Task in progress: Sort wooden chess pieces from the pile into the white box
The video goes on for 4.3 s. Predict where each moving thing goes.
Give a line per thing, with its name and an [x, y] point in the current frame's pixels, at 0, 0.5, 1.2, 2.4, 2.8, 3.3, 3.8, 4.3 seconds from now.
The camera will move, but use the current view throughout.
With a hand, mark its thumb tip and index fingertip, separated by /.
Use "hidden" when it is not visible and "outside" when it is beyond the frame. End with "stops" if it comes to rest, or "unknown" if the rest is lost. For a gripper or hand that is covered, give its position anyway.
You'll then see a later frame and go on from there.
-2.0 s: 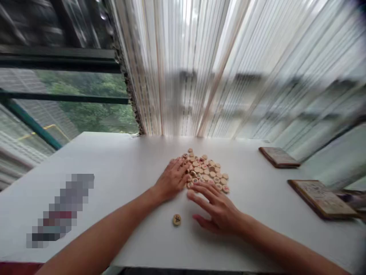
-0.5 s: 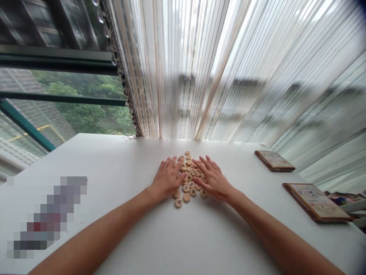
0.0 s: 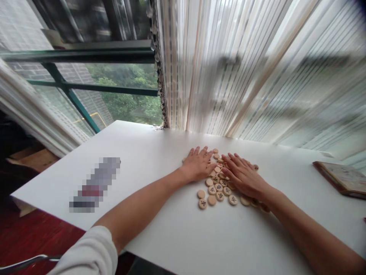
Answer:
pile of round wooden chess pieces: [222, 180] [218, 178] [219, 177] [222, 176] [216, 178] [220, 176] [216, 172] [220, 176]
left hand: [217, 166]/[213, 152] [220, 168]/[217, 154] [211, 159]/[203, 148] [211, 155]/[203, 148] [206, 153]/[197, 144] [219, 218]/[211, 171] [217, 199]/[207, 160] [211, 177]/[203, 154]
right hand: [223, 170]/[222, 157] [219, 172]/[218, 158] [224, 167]/[229, 154] [210, 181]/[202, 181] [223, 169]/[221, 158] [244, 220]/[251, 175] [221, 202]/[228, 164] [248, 175]/[249, 157]

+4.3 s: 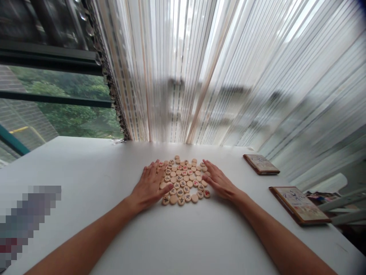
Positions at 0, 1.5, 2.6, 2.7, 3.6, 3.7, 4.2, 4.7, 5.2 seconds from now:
left hand: [173, 185]/[166, 164] [170, 160]/[174, 155] [168, 163]/[170, 158] [169, 164]/[170, 158] [176, 221]/[171, 174] [178, 226]/[172, 176] [183, 218]/[175, 176] [182, 213]/[176, 175] [178, 212]/[175, 173]
right hand: [203, 175]/[203, 160] [187, 162]/[183, 154] [190, 163]/[185, 154] [187, 168]/[182, 158] [195, 193]/[194, 167] [197, 216]/[195, 174] [185, 214]/[186, 173] [187, 208]/[186, 174] [191, 202]/[190, 171]

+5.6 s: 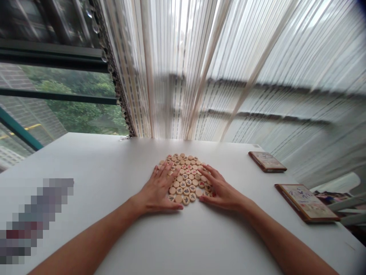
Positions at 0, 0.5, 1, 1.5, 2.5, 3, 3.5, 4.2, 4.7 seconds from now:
pile of round wooden chess pieces: [185, 178] [185, 178] [184, 177] [184, 174] [183, 170] stops
right hand: [200, 200]/[197, 170] [197, 207]/[197, 169] [190, 204]/[191, 168] [187, 204]/[188, 171] [189, 194]/[187, 164] [193, 176]/[193, 161] [200, 171]/[198, 161] [208, 167]/[206, 161] [267, 174]/[272, 168]

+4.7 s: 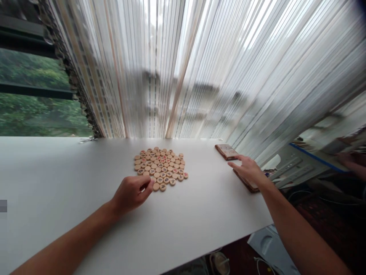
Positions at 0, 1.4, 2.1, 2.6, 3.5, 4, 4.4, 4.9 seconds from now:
brown printed box lid: [227, 151] [217, 148] [185, 164] [230, 146] [227, 153] stops
shallow white box: hidden hidden [160, 188] [173, 228] [162, 226] [160, 233] [162, 230] [162, 228]
left hand: [152, 181]/[143, 192] [153, 183]/[143, 192] [150, 179]/[169, 176] [167, 208]/[175, 202] [155, 201]/[156, 203] [148, 180]/[134, 194] [141, 173]/[132, 190] [138, 168]/[132, 185]
right hand: [228, 163]/[232, 157] [220, 148]/[221, 145] [187, 168]/[189, 149] [229, 145]/[232, 142] [204, 148]/[209, 137] [171, 174]/[171, 168] [173, 202]/[170, 205] [173, 186]/[176, 192]

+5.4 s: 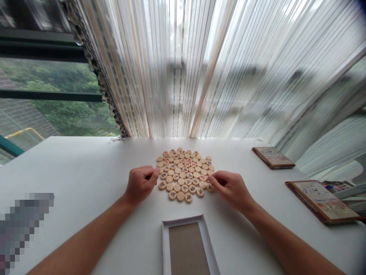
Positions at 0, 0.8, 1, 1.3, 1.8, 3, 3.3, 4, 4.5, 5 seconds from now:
wooden chess piece with red character: hidden [191, 161] [191, 161] [189, 159] [184, 173] [182, 204] [181, 207] [182, 206] [183, 206] [183, 202]
left hand: [158, 169]/[152, 186] [159, 170]/[150, 187] [159, 171]/[149, 187] [159, 170]/[151, 187] [165, 145]/[163, 142] [183, 203]/[183, 201] [184, 203]/[181, 206] [184, 207]/[185, 205] [184, 205]/[186, 203] [185, 207]/[187, 193]
right hand: [208, 177]/[210, 186] [188, 159]/[189, 157] [187, 160]/[188, 157] [186, 158]/[190, 158] [182, 176]/[184, 170] [182, 210]/[181, 201] [183, 208]/[182, 203] [182, 211]/[185, 205] [183, 208]/[184, 203] [185, 203]/[183, 195]

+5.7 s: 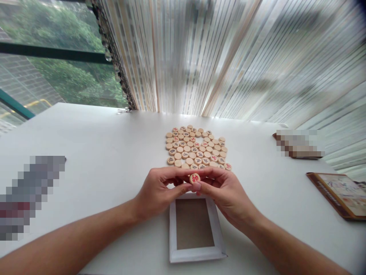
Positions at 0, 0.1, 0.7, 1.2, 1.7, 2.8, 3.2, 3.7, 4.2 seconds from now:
left hand: [196, 187]/[199, 174] [195, 188]/[199, 176] [195, 191]/[200, 181] [195, 191]/[200, 178] [197, 194]/[201, 182] [191, 184]/[197, 179] [191, 184]/[192, 174] [192, 188]/[194, 176] [192, 189]/[193, 174]
right hand: [192, 184]/[192, 176] [191, 188]/[194, 179] [194, 181]/[193, 186] [191, 192]/[194, 185] [191, 189]/[194, 189] [190, 194]/[190, 184] [190, 196]/[193, 177] [193, 189]/[193, 175] [194, 188]/[195, 174]

